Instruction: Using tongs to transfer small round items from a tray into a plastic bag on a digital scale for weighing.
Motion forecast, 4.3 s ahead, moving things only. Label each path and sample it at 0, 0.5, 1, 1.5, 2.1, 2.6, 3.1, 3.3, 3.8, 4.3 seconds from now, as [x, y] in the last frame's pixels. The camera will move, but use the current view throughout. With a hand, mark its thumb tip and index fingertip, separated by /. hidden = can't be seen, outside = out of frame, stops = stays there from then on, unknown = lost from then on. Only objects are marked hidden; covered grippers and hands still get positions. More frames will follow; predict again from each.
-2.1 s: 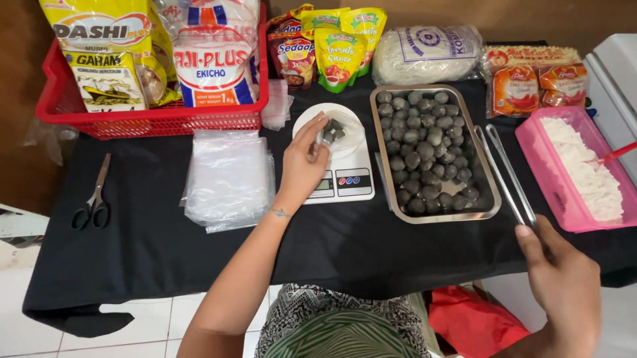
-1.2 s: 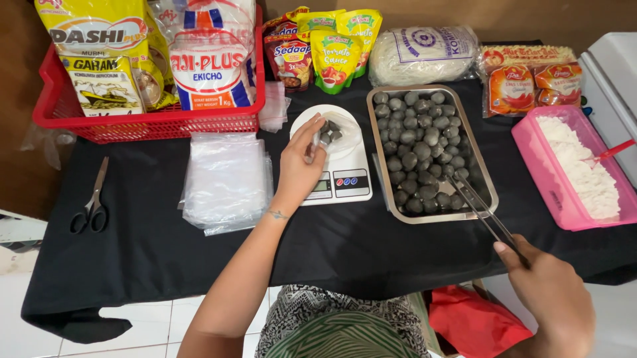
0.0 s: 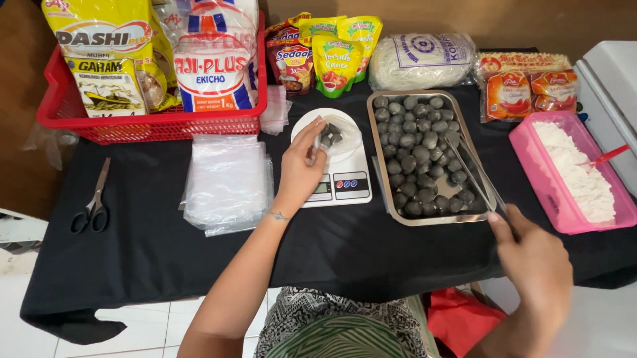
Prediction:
metal tongs: [478, 179] [444, 144] [439, 140] [484, 193] [474, 210] [478, 201] [455, 168] [447, 164] [391, 172] [364, 168]
dark gray ball: hidden hidden hidden hidden [438, 171] [446, 158] [426, 119] [417, 115] [356, 129] [330, 133]
right hand: [494, 214]/[508, 205] [460, 173]/[467, 169] [453, 169]/[462, 176] [504, 225]/[515, 220] [490, 235]/[498, 232] [494, 229]/[506, 223] [472, 217]/[487, 196] [467, 216]/[477, 195] [414, 212]/[424, 190] [387, 202]/[400, 186]

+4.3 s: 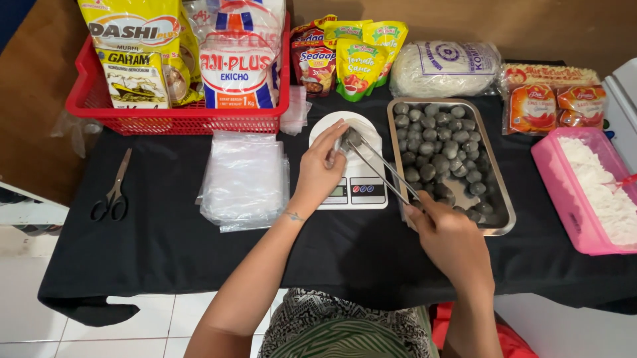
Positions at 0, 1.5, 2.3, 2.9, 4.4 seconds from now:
right hand: [405, 210]/[419, 195] [396, 200]/[412, 189] [399, 203]/[419, 187] [400, 200]/[417, 188] [387, 201]/[403, 187]

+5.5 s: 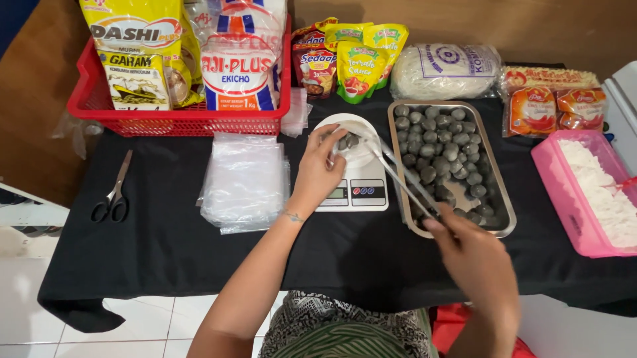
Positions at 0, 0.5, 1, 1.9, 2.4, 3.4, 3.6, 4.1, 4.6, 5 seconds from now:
metal tongs: [407, 183] [525, 215] [516, 235] [509, 224] [480, 175] [511, 207] [495, 213] [506, 221] [523, 243] [524, 245]
right hand: [429, 224]/[438, 206] [537, 255]/[552, 249] [531, 265]/[543, 263] [522, 258]/[531, 256] [494, 202]/[503, 194] [531, 246]/[541, 240] [515, 248]/[526, 242] [522, 252]/[534, 252] [551, 271]/[560, 283] [550, 274]/[564, 283]

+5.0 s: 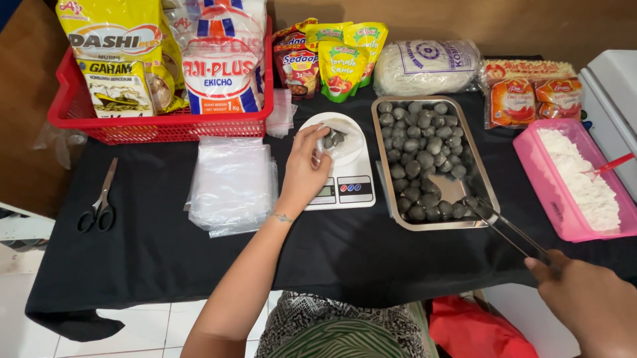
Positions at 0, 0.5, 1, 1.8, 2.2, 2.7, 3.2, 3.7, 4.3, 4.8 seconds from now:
metal tongs: [509, 233] [502, 216] [480, 211] [484, 210] [484, 188] [425, 176] [371, 171] [365, 168] [363, 166] [360, 165]
dark gray ball: hidden hidden [457, 172] [456, 172] [451, 143] [391, 134] [335, 137] stops
left hand: [325, 156]/[329, 131] [324, 155]/[329, 131] [323, 155]/[327, 131] [323, 156]/[328, 131] [323, 156]/[328, 131] [322, 156]/[328, 129] [321, 155]/[327, 128] [322, 156]/[328, 128] [322, 156]/[327, 127] [313, 146]/[304, 134]
right hand: [535, 259]/[548, 267] [522, 245]/[539, 261] [501, 240]/[513, 242] [503, 241]/[517, 235] [507, 233]/[523, 222] [451, 221]/[462, 198] [397, 212]/[408, 191] [385, 199]/[400, 184] stops

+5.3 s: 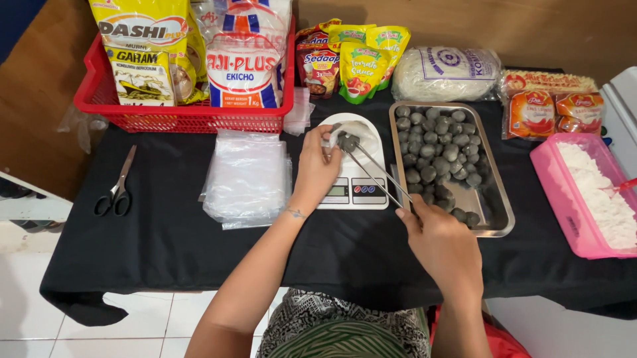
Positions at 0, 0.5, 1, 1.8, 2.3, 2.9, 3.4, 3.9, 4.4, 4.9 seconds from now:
metal tongs: [379, 176] [379, 176] [379, 180] [376, 173] [377, 166] [380, 166] [385, 177] [408, 189] [423, 191] [488, 132]
left hand: [335, 149]/[333, 129] [334, 148]/[338, 138] [339, 149]/[343, 131] [335, 143]/[339, 125] [337, 143]/[346, 126] [340, 145]/[351, 130] [343, 150]/[351, 131] [344, 149]/[354, 136] [342, 148]/[352, 145] [345, 148]/[351, 145]
right hand: [402, 217]/[414, 198] [401, 213]/[415, 196] [400, 216]/[413, 201] [395, 209]/[410, 196] [393, 200]/[414, 186] [388, 196]/[412, 184] [405, 220]/[415, 201] [430, 241]/[421, 221] [446, 247]/[414, 233] [517, 158]/[532, 154]

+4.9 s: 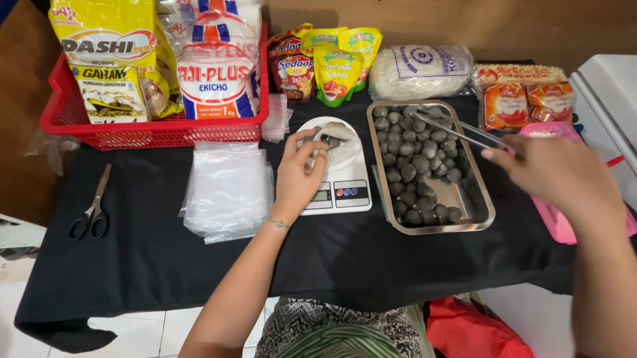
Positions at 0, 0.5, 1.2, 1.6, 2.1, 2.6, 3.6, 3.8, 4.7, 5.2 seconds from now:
metal tongs: [460, 129] [427, 114] [476, 133] [489, 175] [478, 180] [448, 114] [496, 192] [489, 196] [478, 139] [435, 128]
left hand: [322, 154]/[328, 150] [314, 145]/[310, 149] [302, 141]/[306, 136] stops
right hand: [489, 154]/[504, 148] [448, 120]/[489, 122] [498, 137]/[535, 140] [523, 180]/[550, 181] [505, 185]/[553, 193] [469, 121]/[495, 128] [533, 205]/[550, 186] [527, 203]/[559, 212] [511, 147]/[528, 145] [459, 136]/[486, 146]

